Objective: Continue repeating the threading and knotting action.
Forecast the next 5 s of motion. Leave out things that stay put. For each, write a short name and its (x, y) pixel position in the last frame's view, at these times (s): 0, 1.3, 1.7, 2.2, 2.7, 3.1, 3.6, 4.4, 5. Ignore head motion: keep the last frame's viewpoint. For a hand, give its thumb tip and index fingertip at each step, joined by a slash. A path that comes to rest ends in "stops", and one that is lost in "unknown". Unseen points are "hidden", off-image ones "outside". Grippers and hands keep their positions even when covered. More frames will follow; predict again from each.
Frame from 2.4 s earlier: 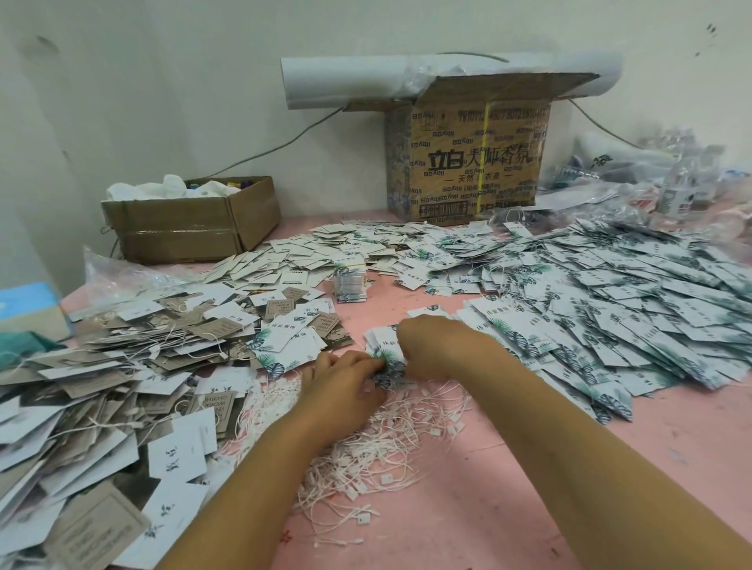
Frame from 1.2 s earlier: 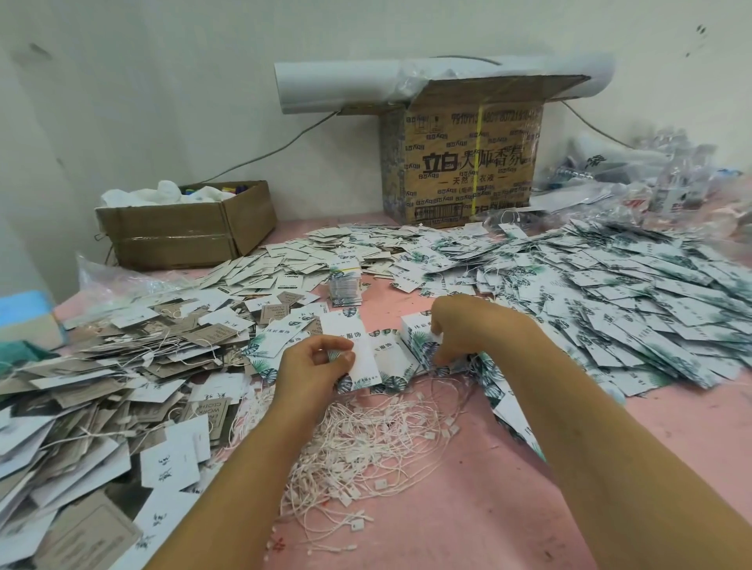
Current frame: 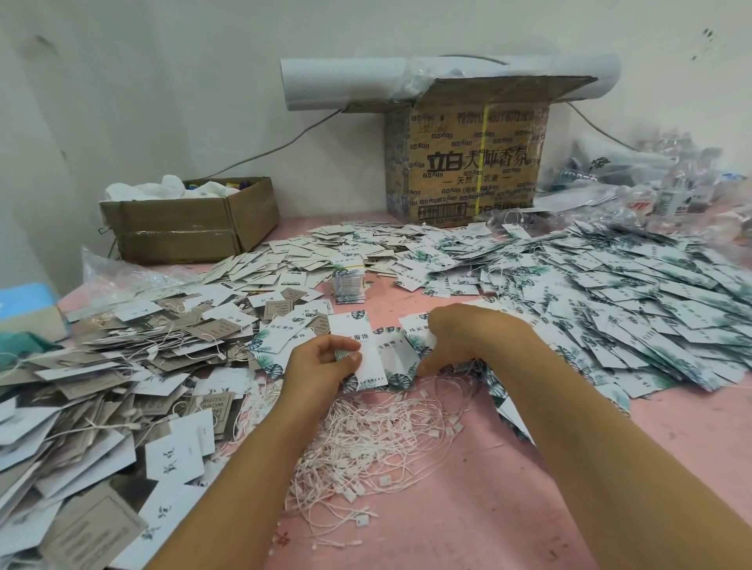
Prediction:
leaf-print hang tag set: (357, 350) (348, 339) (371, 344) (380, 350) (400, 379) (393, 371) (389, 372) (383, 372) (377, 371)
white tag string: hidden hidden (369, 308) (362, 292) (381, 292) (381, 291) (413, 247) (384, 327) (367, 326)
left hand: (359, 356)/(360, 345) (347, 339)/(323, 323) (369, 347)/(347, 302) (377, 327)/(355, 291) (405, 321)/(421, 326) (406, 323)/(404, 314) (384, 325)/(395, 337) (375, 325)/(385, 333) (368, 318)/(375, 330)
right hand: (413, 372)/(439, 350) (365, 338)/(346, 334) (370, 307)/(365, 307) (364, 285)/(364, 291) (376, 255)/(377, 264) (378, 254)/(380, 264) (411, 238)/(413, 249) (379, 345)/(383, 323) (366, 329)/(368, 327)

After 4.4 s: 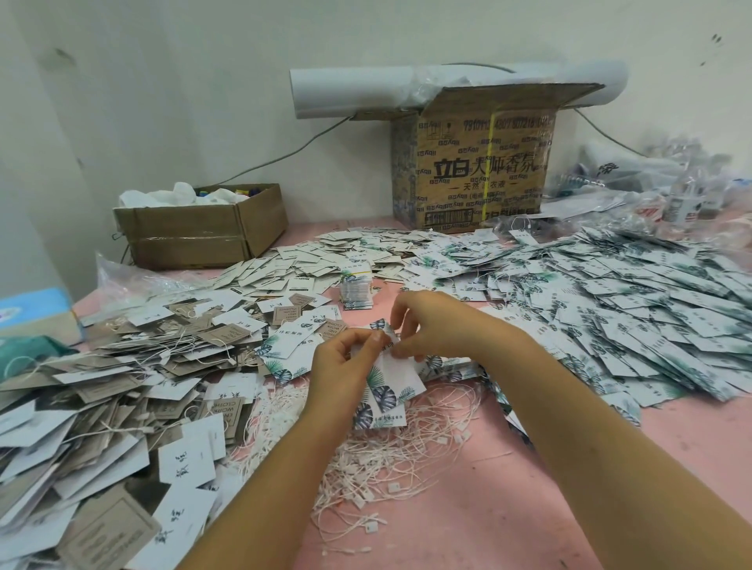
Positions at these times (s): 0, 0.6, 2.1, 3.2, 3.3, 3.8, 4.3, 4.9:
leaf-print hang tag set: (391, 378) (386, 378) (395, 358) (374, 359) (370, 353) (337, 348) (360, 355) (366, 359)
white tag string: (392, 334) (376, 333) (369, 309) (348, 314) (346, 310) (357, 297) (375, 287) (370, 301)
left hand: (384, 331)/(394, 340) (377, 325)/(383, 337) (383, 327)/(376, 308) (359, 333)/(368, 317) (349, 328)/(363, 314) (303, 298)/(308, 295) (354, 304)/(358, 295) (369, 301)/(375, 302)
right hand: (387, 351)/(391, 329) (375, 336)/(376, 334) (367, 302)/(369, 304) (344, 306)/(346, 307) (345, 307)/(353, 318) (419, 286)/(408, 304) (386, 279)/(389, 280) (365, 294)/(367, 296)

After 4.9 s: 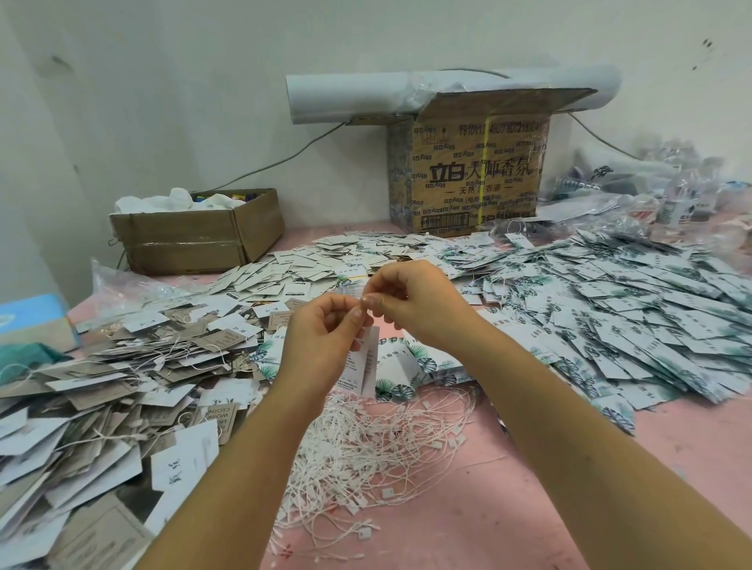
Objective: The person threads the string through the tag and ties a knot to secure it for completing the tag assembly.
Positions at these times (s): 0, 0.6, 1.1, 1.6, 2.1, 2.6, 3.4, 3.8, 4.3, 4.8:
leaf-print hang tag set: (360, 364) (364, 364) (360, 364) (353, 369) (352, 359) (373, 351) (470, 304) (496, 335) hidden hidden
white tag string: (363, 306) (367, 307) (361, 305) (355, 298) (361, 272) (387, 268) (478, 272) hidden hidden hidden
left hand: (363, 305)/(368, 307) (366, 310)/(371, 310) (361, 303)/(367, 308) (365, 293)/(355, 294) (374, 290)/(370, 277) (387, 329)/(370, 280) (373, 339)/(360, 317) (376, 375)/(370, 354) (378, 408)/(380, 383) (368, 385)/(375, 392)
right hand: (358, 299)/(361, 301) (371, 301)/(364, 302) (369, 301)/(362, 299) (359, 294)/(357, 291) (364, 255)/(365, 260) (406, 255)/(396, 252) (490, 289)/(478, 290) (505, 316)/(506, 316) (397, 403)/(388, 392) (387, 401)/(382, 393)

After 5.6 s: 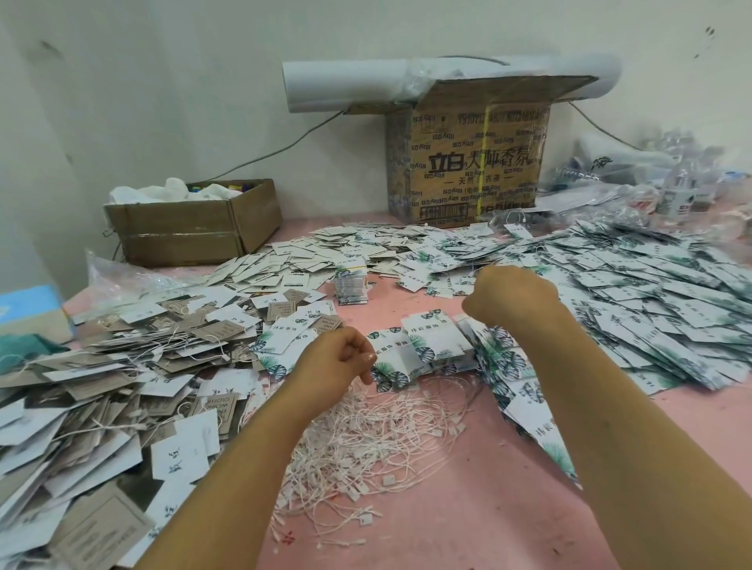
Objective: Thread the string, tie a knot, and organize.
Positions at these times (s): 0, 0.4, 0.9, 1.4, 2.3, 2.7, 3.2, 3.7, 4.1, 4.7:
white tag string: (374, 364) (380, 339) hidden hidden hidden hidden hidden hidden hidden (407, 292)
left hand: (371, 352)/(374, 358) (376, 328)/(379, 332) (409, 383)/(392, 339) (403, 364)/(397, 355) (365, 360)/(369, 350) (357, 363)/(369, 349) (358, 362)/(364, 348) (358, 365)/(366, 348) (360, 365)/(365, 351) (373, 353)/(364, 356)
right hand: (476, 301)/(486, 307) (380, 343)/(357, 312) (423, 373)/(431, 332) (430, 366)/(433, 334) (442, 319)/(437, 319) (431, 367)/(438, 321) (415, 367)/(453, 344) (417, 362)/(451, 345) (413, 376)/(431, 335) (408, 283)/(438, 302)

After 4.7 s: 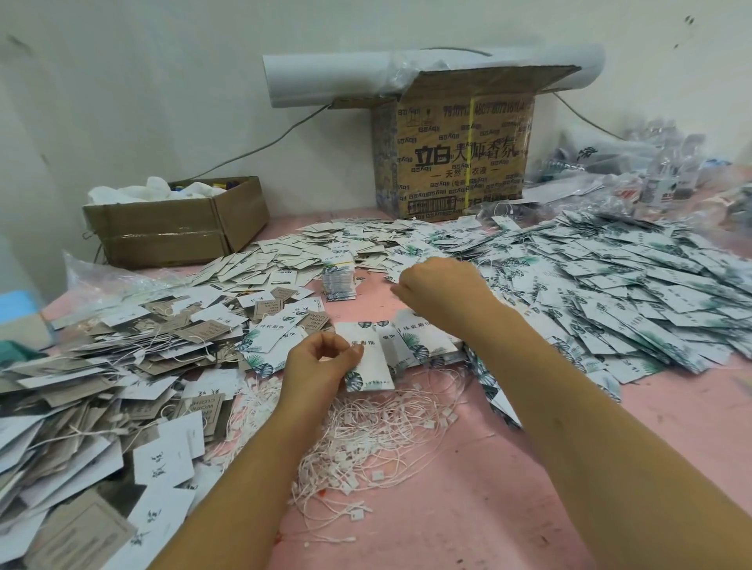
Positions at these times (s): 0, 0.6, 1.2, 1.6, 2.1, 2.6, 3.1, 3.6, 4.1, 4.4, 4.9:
leaf-print hang tag set: (363, 356) (340, 358) (357, 338) (366, 329) (356, 327) (356, 331) (364, 335) (365, 332) (374, 326) (371, 328) (335, 309)
white tag string: (392, 286) (322, 325) (358, 287) (368, 280) (382, 276) (354, 281) (351, 288) (351, 283) (352, 276) (344, 285) (353, 268)
left hand: (360, 348)/(351, 352) (314, 307)/(340, 323) (350, 319)/(352, 340) (360, 319)/(364, 316) (360, 328)/(333, 290) (358, 308)/(340, 275) (369, 305)/(350, 277) (366, 300)/(363, 287) (322, 295)/(349, 286) (349, 301)/(350, 286) (318, 301)/(324, 275)
right hand: (394, 276)/(423, 295) (325, 325)/(348, 335) (357, 285)/(360, 289) (366, 278)/(373, 293) (371, 276)/(376, 279) (353, 286)/(356, 290) (353, 286)/(348, 293) (349, 276)/(348, 280) (351, 269)/(352, 275) (341, 276)/(343, 281) (362, 265)/(376, 281)

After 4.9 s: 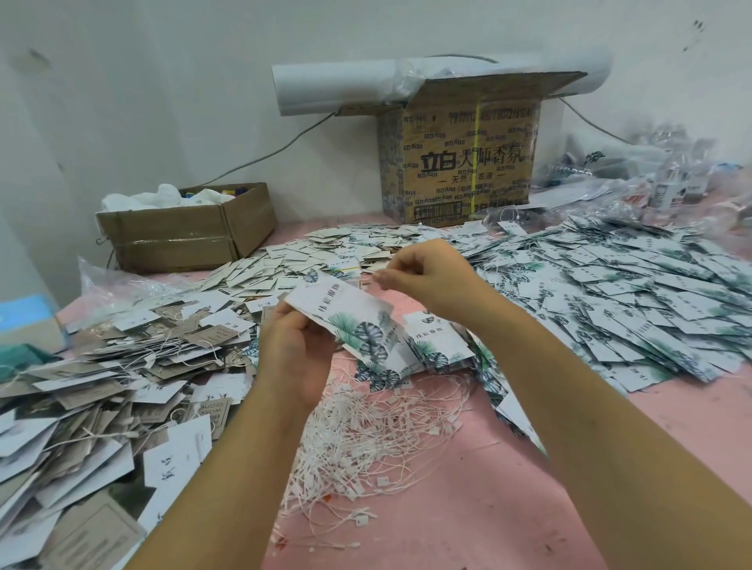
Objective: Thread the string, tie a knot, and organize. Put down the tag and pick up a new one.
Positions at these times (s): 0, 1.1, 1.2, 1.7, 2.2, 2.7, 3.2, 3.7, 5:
leaf-print hang tag set: (341, 315) (351, 354) (351, 354) (356, 358) (348, 359) (367, 345) (380, 326) (360, 312) (498, 292)
white tag string: (358, 275) (353, 298) (357, 297) (367, 308) (355, 299) (369, 277) (374, 264) hidden hidden
left hand: (324, 308)/(330, 282) (350, 301)/(347, 291) (356, 303)/(348, 296) (367, 310)/(354, 304) (363, 296)/(336, 275) (377, 318)/(361, 286) (366, 301)/(343, 268) (340, 280)/(308, 262) (361, 387)/(365, 396)
right hand: (368, 272)/(382, 288) (354, 294)/(352, 296) (355, 290)/(354, 292) (365, 308)/(369, 305) (356, 294)/(358, 297) (374, 240)/(378, 244) (377, 288)/(377, 287) (358, 300)/(358, 301) (475, 282)/(476, 293)

